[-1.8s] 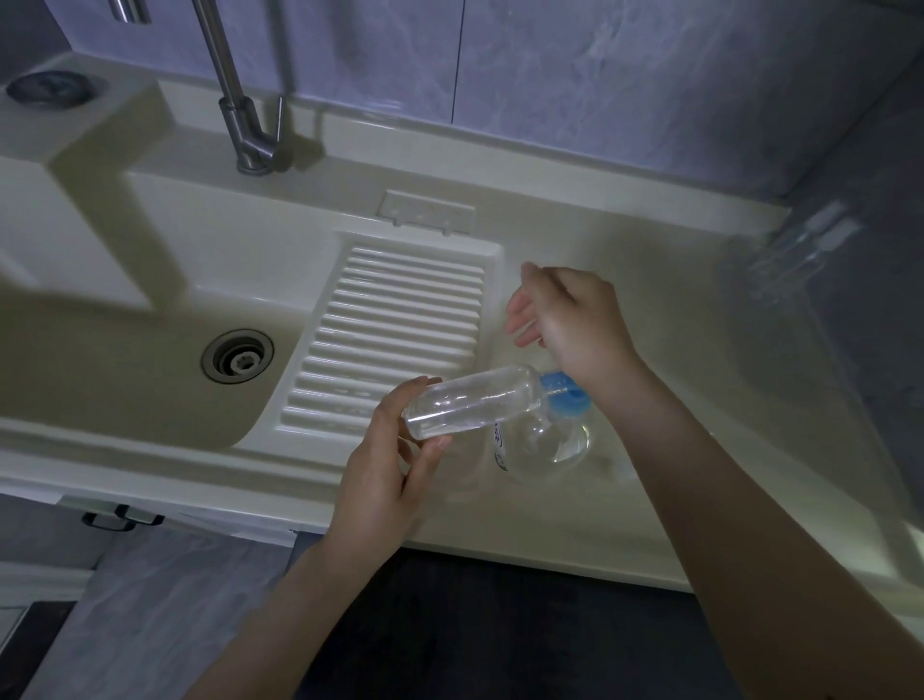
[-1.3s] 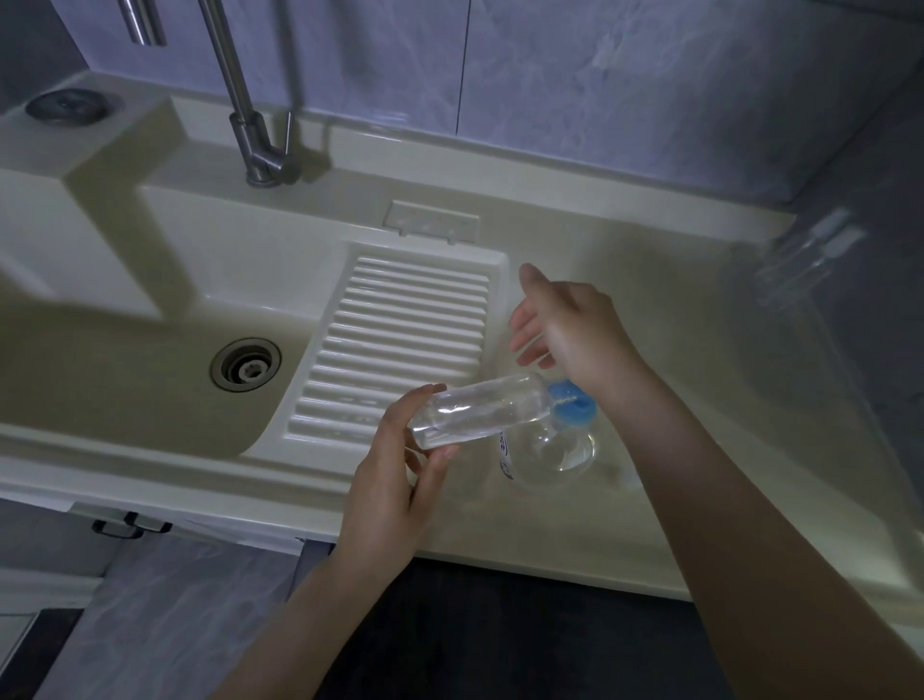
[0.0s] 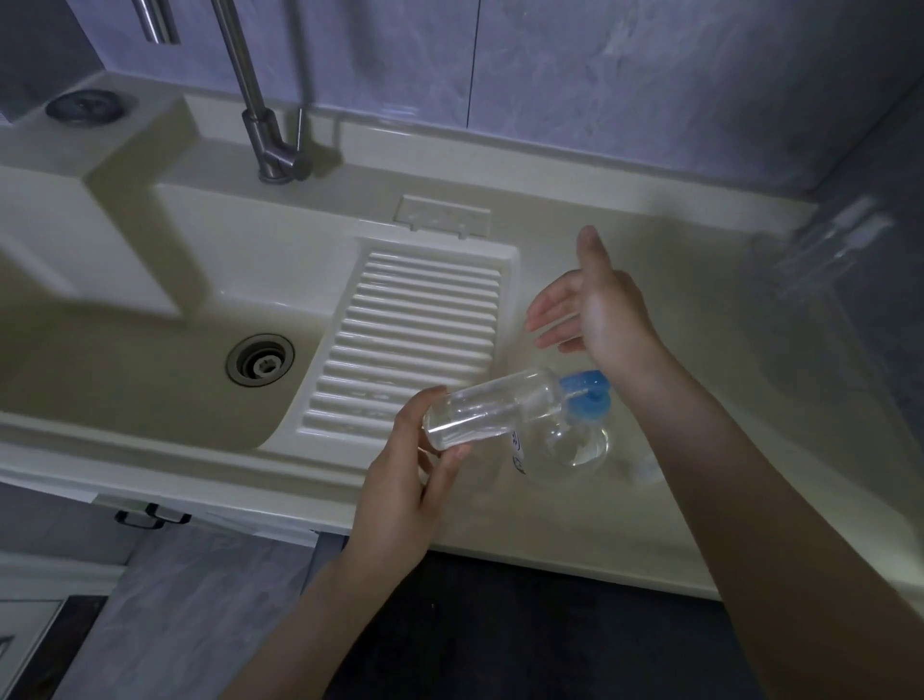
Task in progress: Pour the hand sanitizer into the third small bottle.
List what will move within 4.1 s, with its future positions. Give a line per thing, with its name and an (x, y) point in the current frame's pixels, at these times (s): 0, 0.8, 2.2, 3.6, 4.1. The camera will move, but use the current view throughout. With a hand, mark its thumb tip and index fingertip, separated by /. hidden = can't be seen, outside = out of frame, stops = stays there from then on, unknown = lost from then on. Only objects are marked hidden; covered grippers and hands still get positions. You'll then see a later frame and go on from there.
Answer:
right hand: (582, 228)/(529, 317) (588, 235)/(532, 323) (574, 236)/(536, 338) (578, 225)/(529, 300) (563, 244)/(528, 336)

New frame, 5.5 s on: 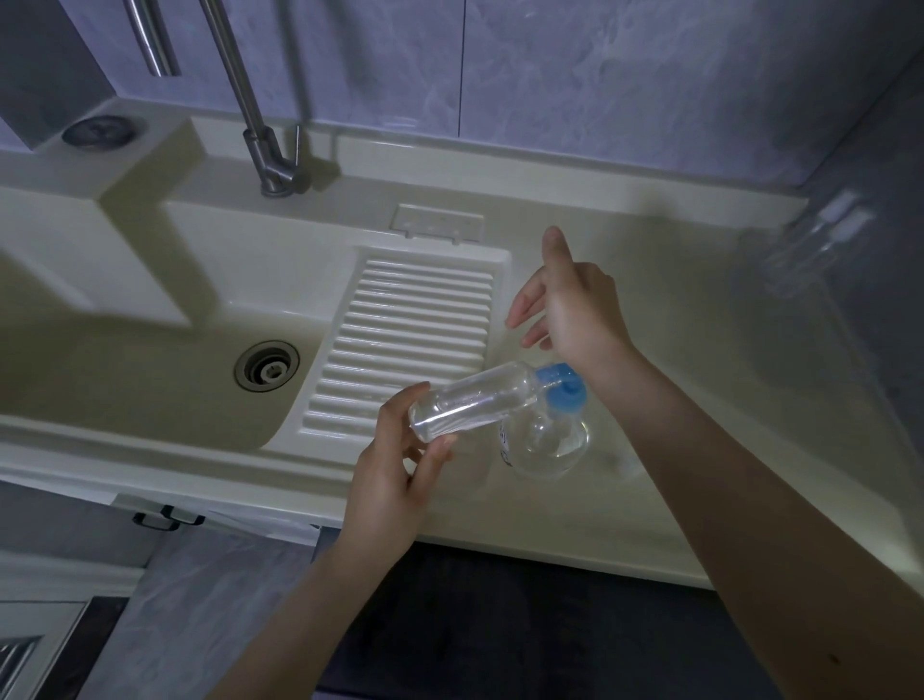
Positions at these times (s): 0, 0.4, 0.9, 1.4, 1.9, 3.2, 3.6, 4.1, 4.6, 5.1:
small clear plastic bottle: (475, 401) (473, 407) (473, 404) (474, 405) (470, 399) (472, 403) (473, 398) (473, 407) (483, 414) (485, 418)
left hand: (450, 442)/(432, 387) (448, 450)/(433, 396) (450, 436)/(437, 393) (449, 439)/(438, 394) (451, 434)/(434, 385) (451, 435)/(442, 393) (454, 434)/(441, 387) (454, 439)/(438, 397) (467, 448)/(462, 415) (470, 456)/(464, 420)
right hand: (556, 231)/(512, 322) (526, 250)/(511, 340) (554, 231)/(507, 322) (530, 252)/(507, 344) (548, 234)/(510, 327) (543, 253)/(510, 341) (548, 236)/(507, 326) (539, 251)/(512, 341) (534, 243)/(517, 335) (530, 239)/(517, 328)

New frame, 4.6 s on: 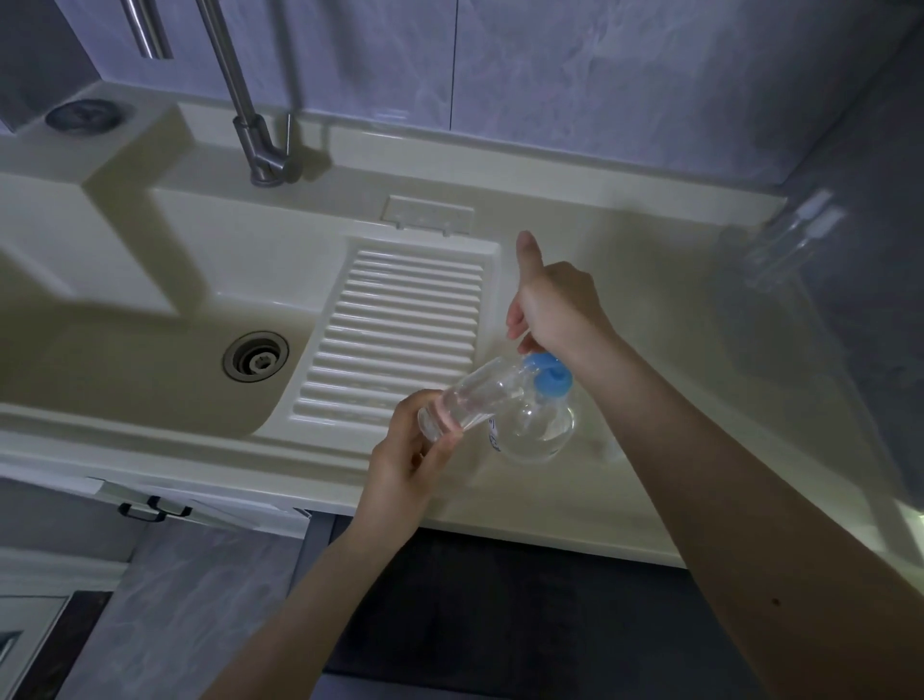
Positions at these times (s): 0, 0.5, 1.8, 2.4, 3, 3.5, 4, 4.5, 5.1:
left hand: (458, 431)/(453, 400) (461, 439)/(455, 404) (462, 441)/(455, 405) (457, 436)/(454, 407) (471, 445)/(457, 408) (467, 438)/(461, 411) stops
right hand: (524, 233)/(507, 323) (520, 229)/(507, 316) (505, 241)/(512, 319) (504, 237)/(505, 316) (499, 254)/(517, 331) (493, 234)/(515, 323) (486, 240)/(511, 326) (485, 241)/(523, 318) (489, 231)/(510, 315)

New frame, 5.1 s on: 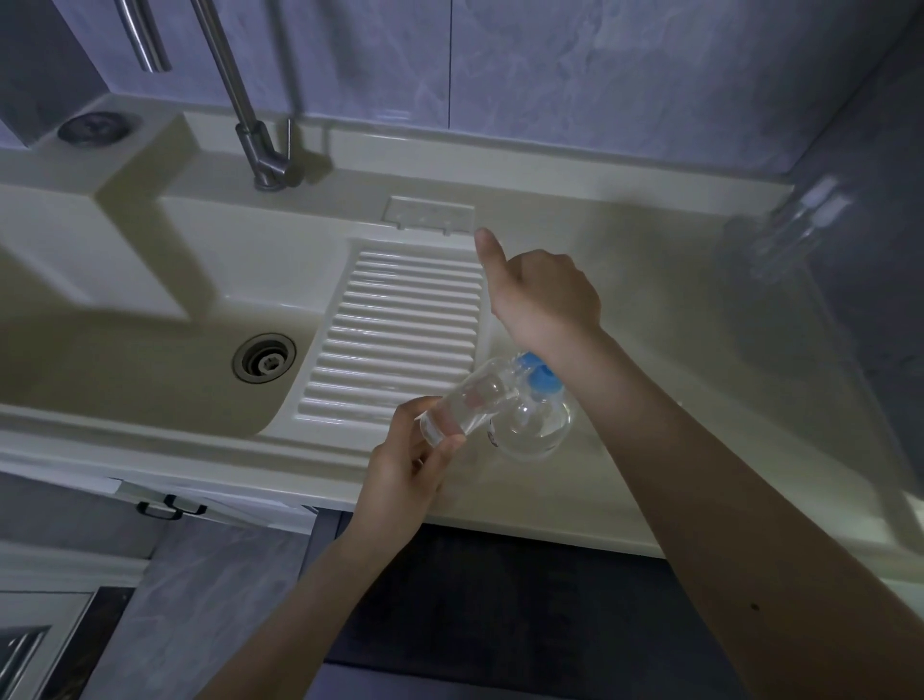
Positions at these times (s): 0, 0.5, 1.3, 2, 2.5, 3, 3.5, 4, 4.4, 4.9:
right hand: (481, 229)/(506, 312) (478, 246)/(515, 321) (476, 252)/(512, 329) (491, 227)/(507, 305) (476, 243)/(508, 325) (484, 232)/(497, 307) (484, 231)/(487, 300) (474, 253)/(504, 328) (496, 222)/(495, 301) (475, 252)/(498, 328)

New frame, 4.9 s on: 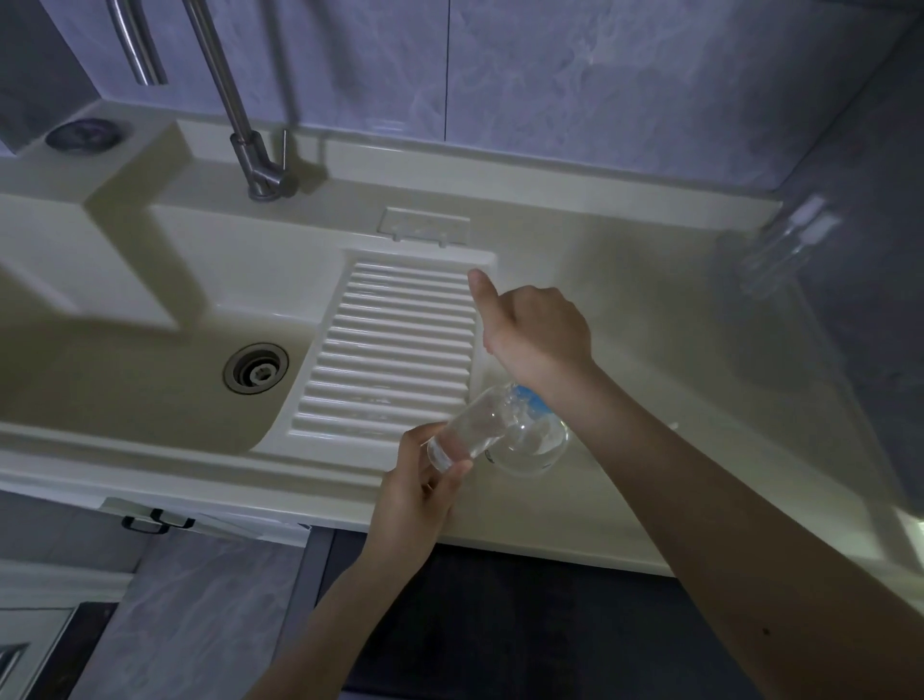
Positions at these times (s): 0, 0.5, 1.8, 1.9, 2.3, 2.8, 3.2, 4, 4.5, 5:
right hand: (474, 270)/(495, 344) (489, 249)/(492, 327) (470, 270)/(505, 344) (470, 271)/(502, 346) (483, 248)/(490, 329) (473, 273)/(510, 346) (476, 253)/(512, 327) (473, 252)/(510, 328) (467, 274)/(507, 344) (472, 257)/(513, 332)

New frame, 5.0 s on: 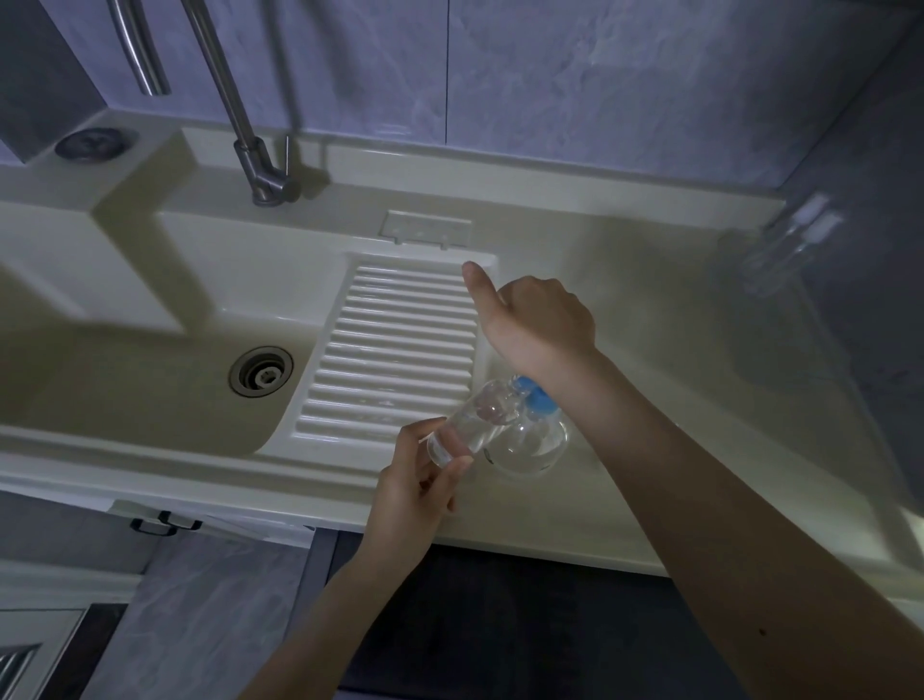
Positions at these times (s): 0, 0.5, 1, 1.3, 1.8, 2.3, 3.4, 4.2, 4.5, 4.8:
right hand: (470, 261)/(512, 335) (464, 277)/(508, 344) (471, 261)/(511, 335) (469, 279)/(510, 351) (473, 259)/(516, 332) (470, 274)/(509, 343) (478, 254)/(511, 331) (478, 262)/(502, 347) (481, 252)/(505, 339) (466, 277)/(506, 348)

